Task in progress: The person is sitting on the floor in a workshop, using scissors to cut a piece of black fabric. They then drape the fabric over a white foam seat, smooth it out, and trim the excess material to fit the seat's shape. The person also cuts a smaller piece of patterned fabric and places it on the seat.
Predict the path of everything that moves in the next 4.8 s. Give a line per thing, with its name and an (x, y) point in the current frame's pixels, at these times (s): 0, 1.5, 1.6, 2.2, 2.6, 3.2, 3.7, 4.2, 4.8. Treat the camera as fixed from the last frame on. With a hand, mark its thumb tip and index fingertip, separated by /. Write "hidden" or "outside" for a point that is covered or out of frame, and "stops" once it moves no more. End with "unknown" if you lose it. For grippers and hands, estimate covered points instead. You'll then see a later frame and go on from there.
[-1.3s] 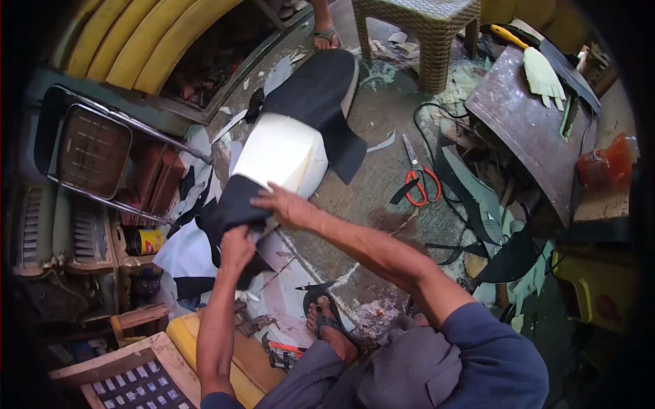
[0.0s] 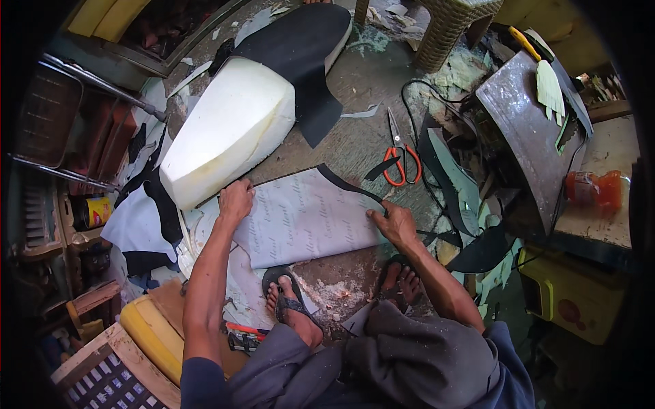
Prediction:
orange-handled scissors: (398, 151) (398, 151) (398, 151) (398, 151) (427, 180) (423, 259) (413, 257) (428, 246) (394, 231)
left hand: (252, 192)/(248, 191) (364, 225)/(367, 212) (365, 225)/(367, 212) (374, 229)/(374, 211) (371, 230)/(378, 217) (379, 236)/(375, 218) (379, 228)/(372, 216) (381, 220)/(376, 214) (382, 221)/(378, 215)
right hand: (370, 213)/(381, 208) (376, 216)/(384, 209) (378, 218)/(386, 211) (398, 189)/(406, 179) (423, 188)/(434, 188) (420, 269)/(436, 257) (412, 268)/(429, 259) (421, 257)/(437, 252) (390, 245)/(410, 232)

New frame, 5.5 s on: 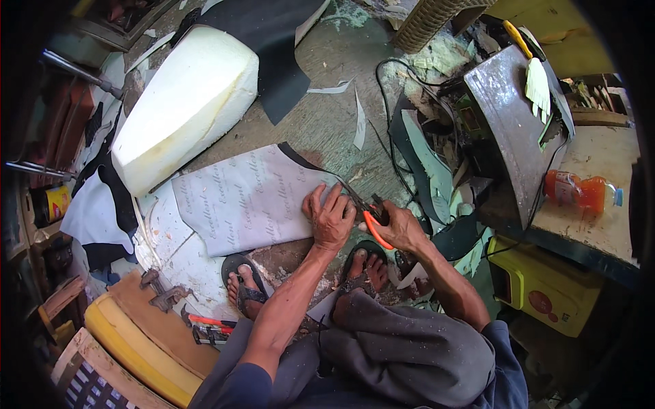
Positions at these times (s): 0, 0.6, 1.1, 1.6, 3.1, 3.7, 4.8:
orange-handled scissors: (367, 212) (370, 206) (371, 197) (366, 186) (346, 190) (322, 196) (307, 188)
left hand: (347, 205)/(344, 199) (347, 204)/(344, 199) (346, 205)/(344, 200) (347, 206)/(345, 200) (302, 186)/(294, 171) (301, 186)/(287, 168) (296, 188)/(287, 167)
right hand: (362, 227)/(383, 214) (368, 222)/(385, 208) (371, 211)/(384, 194) (370, 201)/(377, 180) (343, 203)/(361, 190) (320, 208)/(343, 197) (297, 195)/(321, 185)

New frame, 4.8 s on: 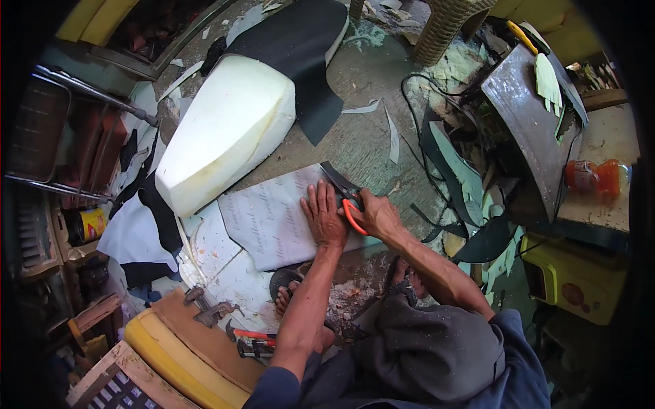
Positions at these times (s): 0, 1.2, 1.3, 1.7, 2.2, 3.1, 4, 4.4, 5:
black fabric panel with white printed backing: (289, 217) (304, 215) (306, 215) (307, 217) (307, 213) (300, 215) (299, 216) (301, 216) (301, 224)
orange-handled scissors: (349, 202) (419, 236) (418, 239) (417, 237) (416, 237) (405, 234) (406, 237) (410, 233) (453, 194)
left hand: (338, 204)/(328, 184) (353, 204)/(339, 186) (365, 209)/(361, 193) (374, 206)/(369, 193) (372, 208)/(367, 203) (363, 220)/(362, 217) (364, 220)/(362, 216) (368, 224)/(365, 220) (371, 224)/(366, 218)
right hand: (341, 209)/(362, 199) (413, 242)/(425, 238) (413, 247)/(424, 243) (412, 245)/(422, 241) (409, 247)/(420, 241) (407, 247)/(416, 230) (404, 254)/(417, 237) (412, 244)/(416, 224) (439, 209)/(449, 191)

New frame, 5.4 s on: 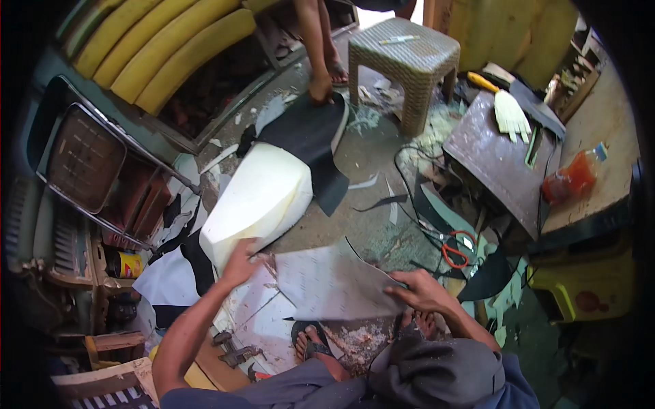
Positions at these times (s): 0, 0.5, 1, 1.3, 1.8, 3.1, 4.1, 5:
black fabric panel with white printed backing: (336, 282) (413, 262) (299, 259) (354, 263) (335, 280) (349, 245) (344, 240) (351, 241)
white foam seat: (269, 184) (283, 193) (348, 187) (341, 215) stops
left hand: (263, 259)/(256, 240) (219, 251)/(218, 255) (297, 293)/(300, 292) (298, 280)/(299, 275) (316, 273)/(316, 268) (291, 301)/(291, 281) (270, 294)/(272, 279) (313, 308)/(306, 303)
right hand: (390, 292)/(389, 282) (452, 262)/(443, 208) (344, 254)/(340, 180) (384, 244)/(395, 229) (327, 289)/(329, 282) (425, 267)/(431, 252) (425, 259)/(427, 249) (400, 300)/(412, 295)

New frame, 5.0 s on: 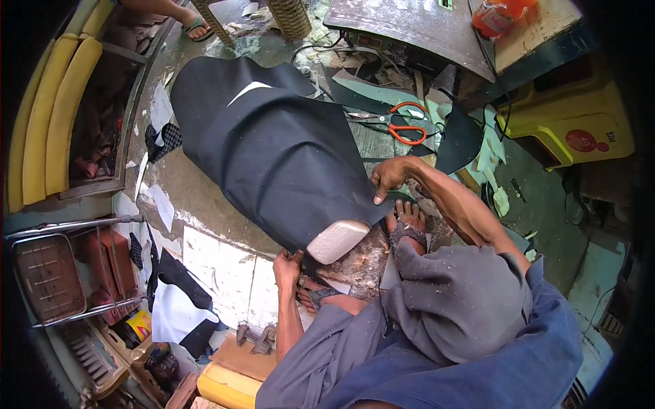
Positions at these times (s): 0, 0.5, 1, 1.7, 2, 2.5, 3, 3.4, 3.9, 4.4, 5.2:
black fabric panel with white printed backing: (299, 169) (293, 164) (295, 163) (288, 170) stops
left hand: (299, 254)/(291, 253) (320, 243)/(304, 219) (319, 244)/(317, 236) (211, 165)/(207, 164) (201, 156)/(200, 155) (164, 125)/(169, 129) (182, 152)/(185, 157) (173, 149)/(179, 153) (188, 152)/(193, 155) (211, 190)/(211, 186) (217, 173)/(210, 176)
right hand: (378, 204)/(389, 193) (376, 213)/(369, 192) (382, 230)/(379, 215) (276, 92)/(283, 81) (271, 70)/(282, 57) (244, 68)/(256, 63) (235, 67)/(247, 60) (245, 58)/(232, 48) (268, 68)/(260, 59) (300, 81)/(298, 71) (294, 112)/(293, 101)

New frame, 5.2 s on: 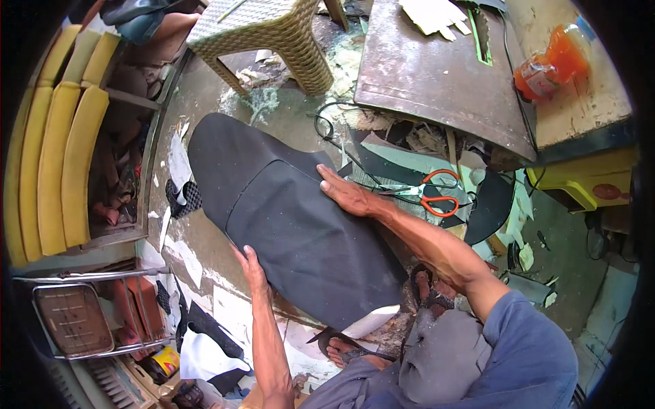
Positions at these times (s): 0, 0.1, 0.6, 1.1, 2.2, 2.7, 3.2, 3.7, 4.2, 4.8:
black fabric panel with white printed backing: (312, 243) (308, 245) (315, 248) (319, 249) (310, 250) (310, 248) (310, 239) (289, 186) (267, 168) (267, 168)
black fabric piece with two side flaps: (225, 158) (223, 160) (227, 155) (236, 153) (232, 158) (226, 157) (234, 156) (193, 199) (254, 293) (311, 328)
white foam seat: (289, 223) (289, 223) (289, 223) (289, 223) (289, 223) (289, 223) (286, 222) (261, 191) (242, 187) (242, 187)
left hand: (246, 246)/(237, 242) (246, 247)/(228, 244) (293, 191)/(280, 165) (321, 214)/(321, 190) (293, 211)/(272, 191) (211, 238)/(224, 235) (215, 212)/(224, 210) (211, 222)/(220, 222) (282, 309)/(294, 299) (310, 354)/(292, 351)
right hand: (321, 187)/(319, 169) (322, 184)/(319, 166) (341, 181)/(331, 173) (343, 194)/(335, 183) (305, 218)/(302, 192) (312, 178)/(314, 160) (361, 332)/(332, 332) (391, 178)/(345, 178) (335, 312)/(305, 289) (400, 288)/(395, 281)

